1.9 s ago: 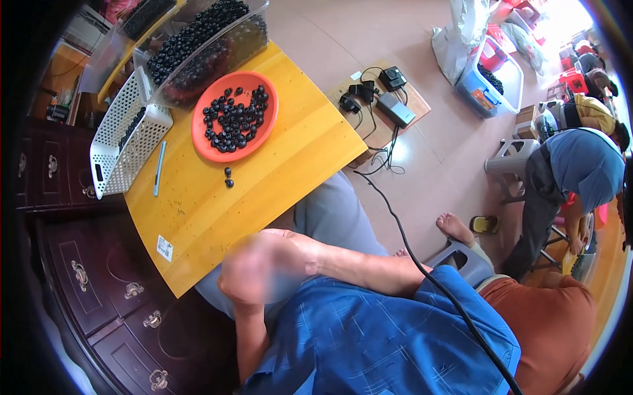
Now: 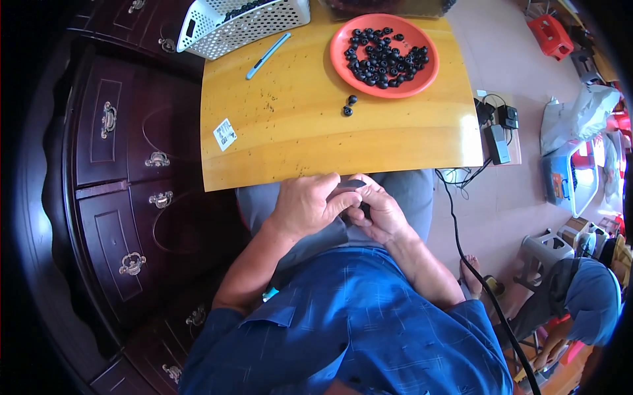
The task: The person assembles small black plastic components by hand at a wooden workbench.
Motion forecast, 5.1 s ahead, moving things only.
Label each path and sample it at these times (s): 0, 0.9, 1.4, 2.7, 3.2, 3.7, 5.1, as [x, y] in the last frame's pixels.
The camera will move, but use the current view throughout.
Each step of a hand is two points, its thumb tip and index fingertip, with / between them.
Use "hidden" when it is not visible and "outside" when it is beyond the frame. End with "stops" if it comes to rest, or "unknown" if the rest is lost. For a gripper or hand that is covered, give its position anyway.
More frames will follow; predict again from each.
small knife with teal handle: [348, 185] [343, 118] [338, 175] [336, 191] [347, 195] [349, 188] [353, 111]
handful of black plastic parts: [364, 209] [378, 210] [371, 211] [371, 218] [369, 221] [371, 218] [371, 210]
small black plastic part: [347, 112] [354, 155] [358, 181] [354, 195] [350, 202] [353, 196] hidden
left hand: [359, 199]/[340, 186] [343, 122]/[345, 106] [357, 189]/[362, 181] [368, 210]/[344, 195] [362, 216]/[334, 202] [367, 205]/[348, 192] [352, 114]/[354, 100]
right hand: [358, 182]/[353, 187] [383, 179]/[365, 196] [373, 177]/[352, 185] [368, 191]/[358, 198] [362, 197]/[354, 200] [367, 190]/[357, 195] [374, 184]/[357, 203]

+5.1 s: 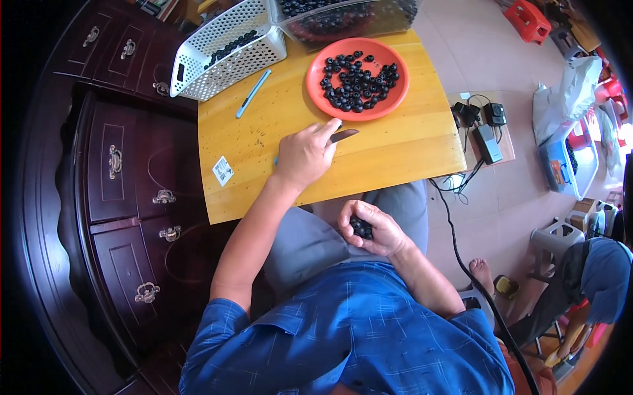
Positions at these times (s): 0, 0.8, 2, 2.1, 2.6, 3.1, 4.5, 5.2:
small knife with teal handle: [335, 137] [335, 204] [338, 208] [338, 209] [348, 208] [347, 210] [269, 196] [261, 210]
handful of black plastic parts: [361, 228] [358, 224] [367, 226] [367, 224] [368, 233] [366, 232] [295, 155] hidden
left hand: [334, 140]/[335, 127] [344, 207]/[344, 194] [354, 214]/[347, 211] [356, 217]/[343, 210] [363, 229]/[339, 212] [357, 224]/[344, 206] [276, 199]/[279, 214] [267, 215]/[272, 220]
right hand: [361, 203]/[347, 223] [358, 197]/[345, 206] [363, 198]/[356, 205] [363, 199]/[356, 205] [361, 207]/[344, 205] [358, 208]/[348, 209] [286, 126]/[280, 148] [217, 66]/[232, 62]

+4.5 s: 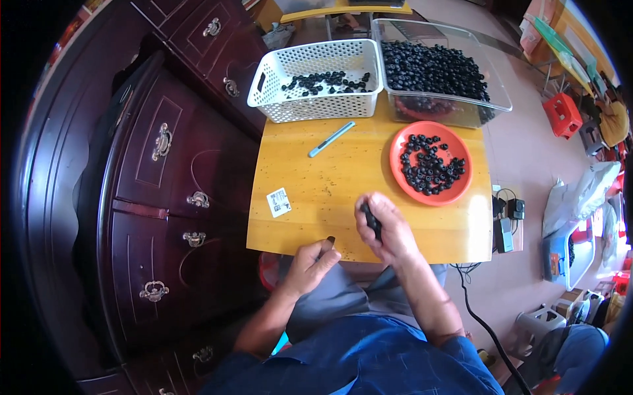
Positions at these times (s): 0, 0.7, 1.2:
small knife with teal handle: [326, 246] [314, 256] [325, 260]
left hand: [335, 252]/[330, 264] [324, 263]/[320, 267] [337, 267]/[326, 276]
right hand: [374, 193]/[359, 209] [300, 93]/[311, 93] [356, 98]/[358, 95]

